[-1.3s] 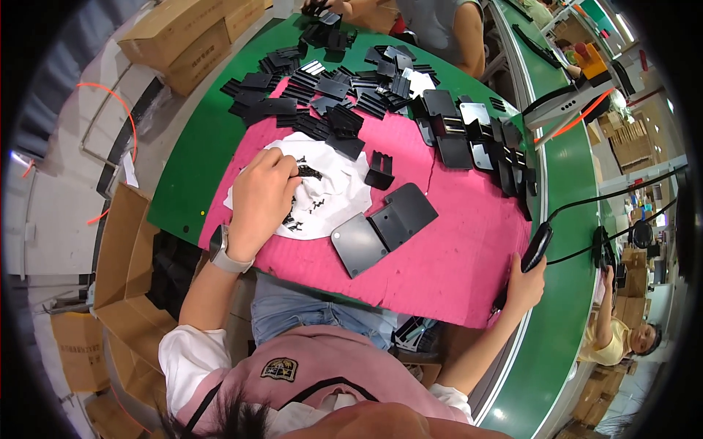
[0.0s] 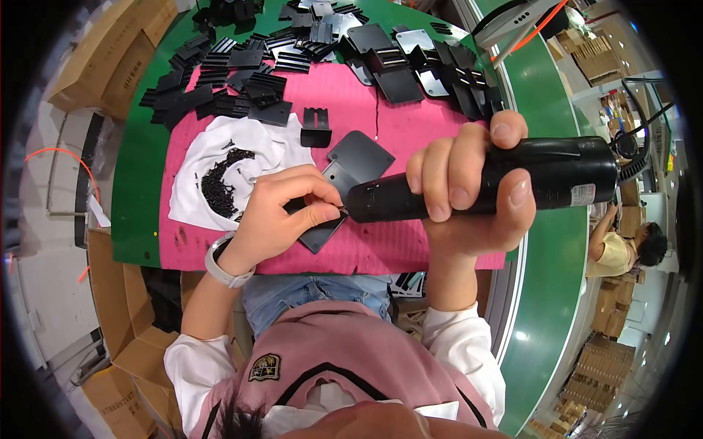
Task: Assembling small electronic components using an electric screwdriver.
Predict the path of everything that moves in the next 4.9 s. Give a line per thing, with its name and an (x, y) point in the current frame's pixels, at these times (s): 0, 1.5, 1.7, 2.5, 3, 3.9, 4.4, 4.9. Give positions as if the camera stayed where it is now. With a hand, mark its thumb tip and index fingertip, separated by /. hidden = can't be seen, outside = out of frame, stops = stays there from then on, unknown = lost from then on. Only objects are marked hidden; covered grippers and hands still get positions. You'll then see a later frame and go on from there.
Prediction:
black electric screwdriver: (483, 181) (459, 204) (458, 201) (471, 193) (454, 182) (421, 166) (370, 133) (368, 149)
black hinged plate assembly: (343, 184) hidden (347, 192) (341, 182) (341, 182) (342, 198) (337, 204) (338, 205)
right hand: (535, 190)/(511, 128) (413, 230)/(422, 180) (399, 228)/(421, 184) (566, 229)/(543, 169) (560, 205)/(519, 146) (440, 188)/(406, 115) (338, 162)/(343, 117) (330, 182)/(338, 133)

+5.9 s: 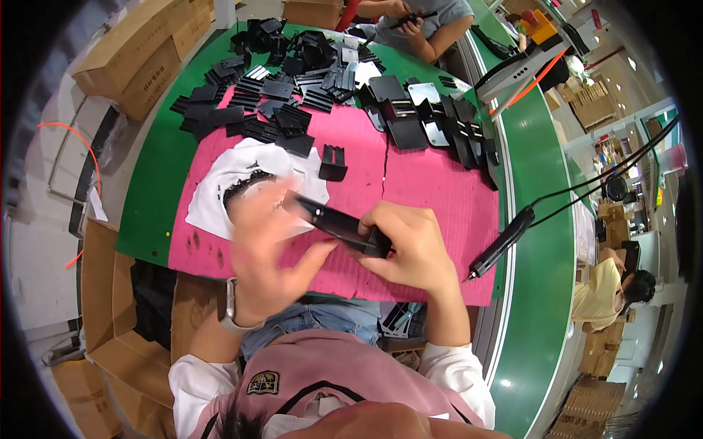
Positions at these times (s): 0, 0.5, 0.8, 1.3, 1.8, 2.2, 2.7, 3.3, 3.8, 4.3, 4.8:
black electric screwdriver: (502, 243) (502, 243) (502, 243) (502, 243) (502, 243) (502, 243) (502, 243) (502, 243) (502, 243) (502, 243) (503, 220)
black hinged plate assembly: (343, 226) (160, 212) (103, 258) hidden hidden hidden hidden hidden hidden hidden hidden
black hinged plate assembly: (399, 111) (399, 111) (391, 103) (394, 104) (295, 148) (296, 153) (315, 174) (317, 181) (380, 223) stops
small black ribbed cover plate: hidden hidden hidden hidden hidden (349, 72) (326, 173) (323, 183) (382, 221) (387, 217) (387, 217)
left hand: (325, 237)/(301, 204) (130, 198)/(138, 185) (84, 262)/(92, 261) (216, 139)/(224, 133) (268, 126)/(282, 118) (277, 130)/(295, 124) (303, 150)/(317, 144) (309, 158)/(319, 144) (257, 181)/(252, 173) (246, 173)/(243, 170) (291, 186)/(289, 182)
right hand: (360, 254)/(366, 228) (332, 211)/(332, 165) (389, 119)/(420, 95) (383, 130)/(423, 103) (332, 78)/(352, 73) (353, 85)/(361, 86) (340, 175)/(329, 157) (333, 181)/(333, 153) (395, 221)/(407, 200) (503, 226)/(519, 219) (491, 200)/(491, 189)

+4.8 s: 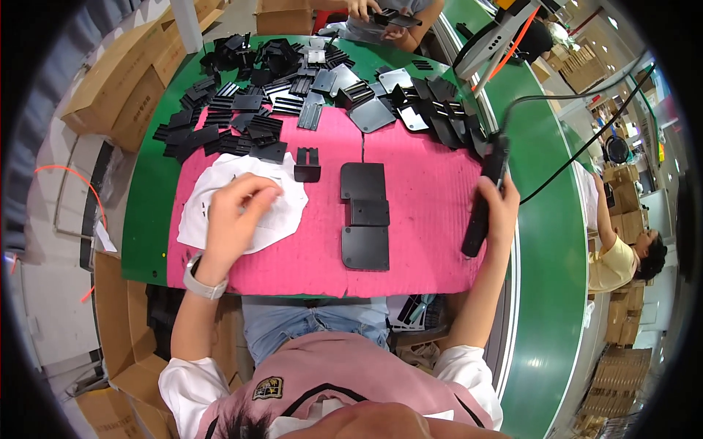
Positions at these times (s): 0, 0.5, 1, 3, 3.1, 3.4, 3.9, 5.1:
black electric screwdriver: (487, 198) (483, 216) (463, 208) (466, 218) (465, 220) (449, 220) (454, 203) (452, 188)
left hand: (270, 194)/(268, 190) (358, 234)/(360, 235) (351, 235)/(353, 230) (289, 194)/(277, 180) (268, 195)/(258, 181) (241, 191)/(236, 187) (226, 177)/(221, 182) (345, 222)/(340, 205)
right hand: (482, 179)/(482, 168) (554, 228)/(520, 176) (531, 222)/(492, 178) (503, 244)/(485, 190) (501, 251)/(486, 194) (467, 262)/(465, 201) (446, 246)/(442, 186) (534, 186)/(491, 145)

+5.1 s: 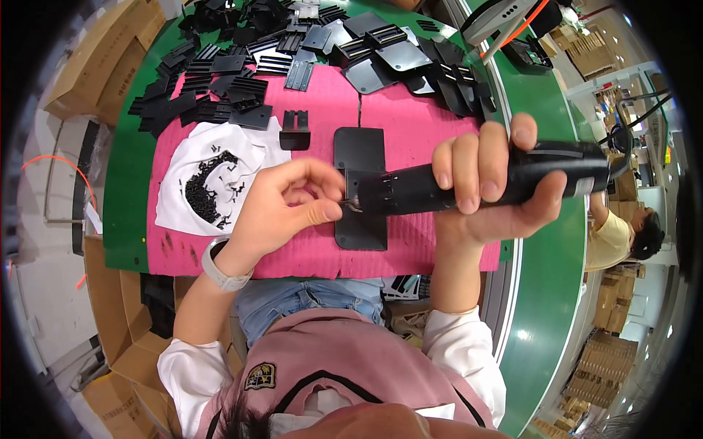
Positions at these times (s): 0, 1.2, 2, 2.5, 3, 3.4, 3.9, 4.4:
black electric screwdriver: (483, 180) (460, 143) (440, 142) (447, 182) (485, 148) (490, 178) stops
black hinged plate assembly: (360, 187) (359, 194) (358, 195) (357, 197) (361, 189) (315, 224) (116, 303) hidden
left hand: (339, 199)/(334, 179) (348, 179)/(339, 176) (345, 183)/(335, 180) (348, 180)/(337, 173) (347, 220)/(322, 169) (293, 237)/(259, 198) (123, 297)/(128, 281) (117, 297)/(119, 292)
right hand: (566, 183)/(525, 129) (398, 164)/(401, 127) (370, 179)/(383, 141) (359, 206)/(372, 156) (462, 181)/(493, 142) (334, 244)/(335, 215) (301, 226)/(290, 208) (383, 55)/(401, 26)

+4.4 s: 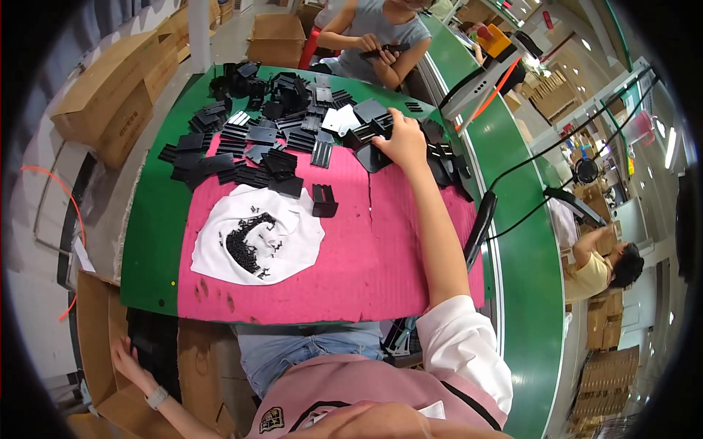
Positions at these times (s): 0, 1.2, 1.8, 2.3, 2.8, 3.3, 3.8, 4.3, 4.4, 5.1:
black electric screwdriver: (480, 228) (480, 228) (480, 228) (480, 228) (480, 228) (474, 227) (503, 213) (486, 221) (484, 215) (491, 205)
black hinged plate assembly: (373, 130) (291, 224) (303, 236) (313, 246) (372, 245) stops
small black ribbed cover plate: hidden (336, 168) (309, 225) (314, 245) (376, 241) stops
left hand: (115, 342)/(117, 338) (279, 212)/(285, 201) (282, 214)/(297, 207) (304, 234)/(308, 228) (241, 236)/(234, 230) (253, 224)/(253, 218) (345, 247)/(349, 240) (363, 256)/(364, 250) (362, 257)/(362, 250) (366, 250)/(366, 245)
right hand: (377, 136)/(392, 110) (342, 161)/(329, 158) (312, 246)/(312, 221) (326, 263)/(325, 241) (387, 253)/(390, 233) (467, 219)/(491, 211) (518, 233)/(504, 152) (508, 247)/(485, 205) (492, 233)/(469, 196) (470, 213)/(465, 188)

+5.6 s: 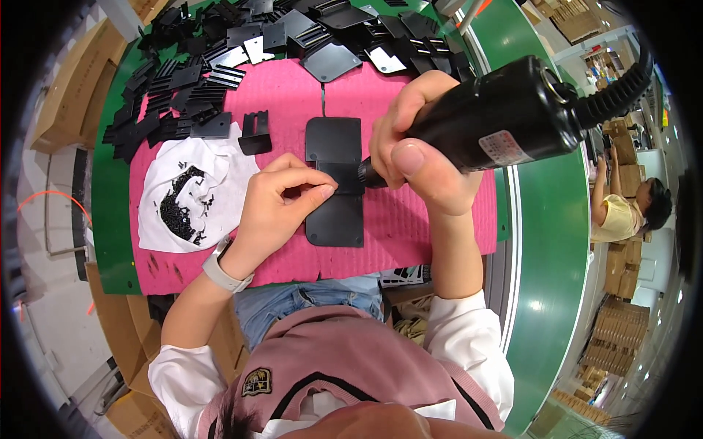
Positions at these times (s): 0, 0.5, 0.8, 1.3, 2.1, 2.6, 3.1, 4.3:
black electric screwdriver: (478, 123) (457, 159) (479, 170) (458, 169) (425, 131) (381, 110) (432, 160) (497, 172)
black hinged plate assembly: (334, 181) (333, 181) (333, 182) (333, 182) (338, 185) (335, 188) (336, 187) (191, 253)
left hand: (328, 191)/(331, 183) (329, 190)/(331, 184) (328, 196)/(330, 185) (322, 201)/(324, 189) (318, 178)/(313, 160) (318, 180)/(310, 163) (323, 182)/(308, 152) (155, 280)/(155, 235)
right hand: (395, 147)/(409, 114) (363, 175)/(374, 142) (561, 170)/(524, 109) (537, 168)/(502, 109) (402, 139)/(396, 90) (311, 147)/(332, 108) (390, 189)/(379, 100) (274, 257)/(259, 239)

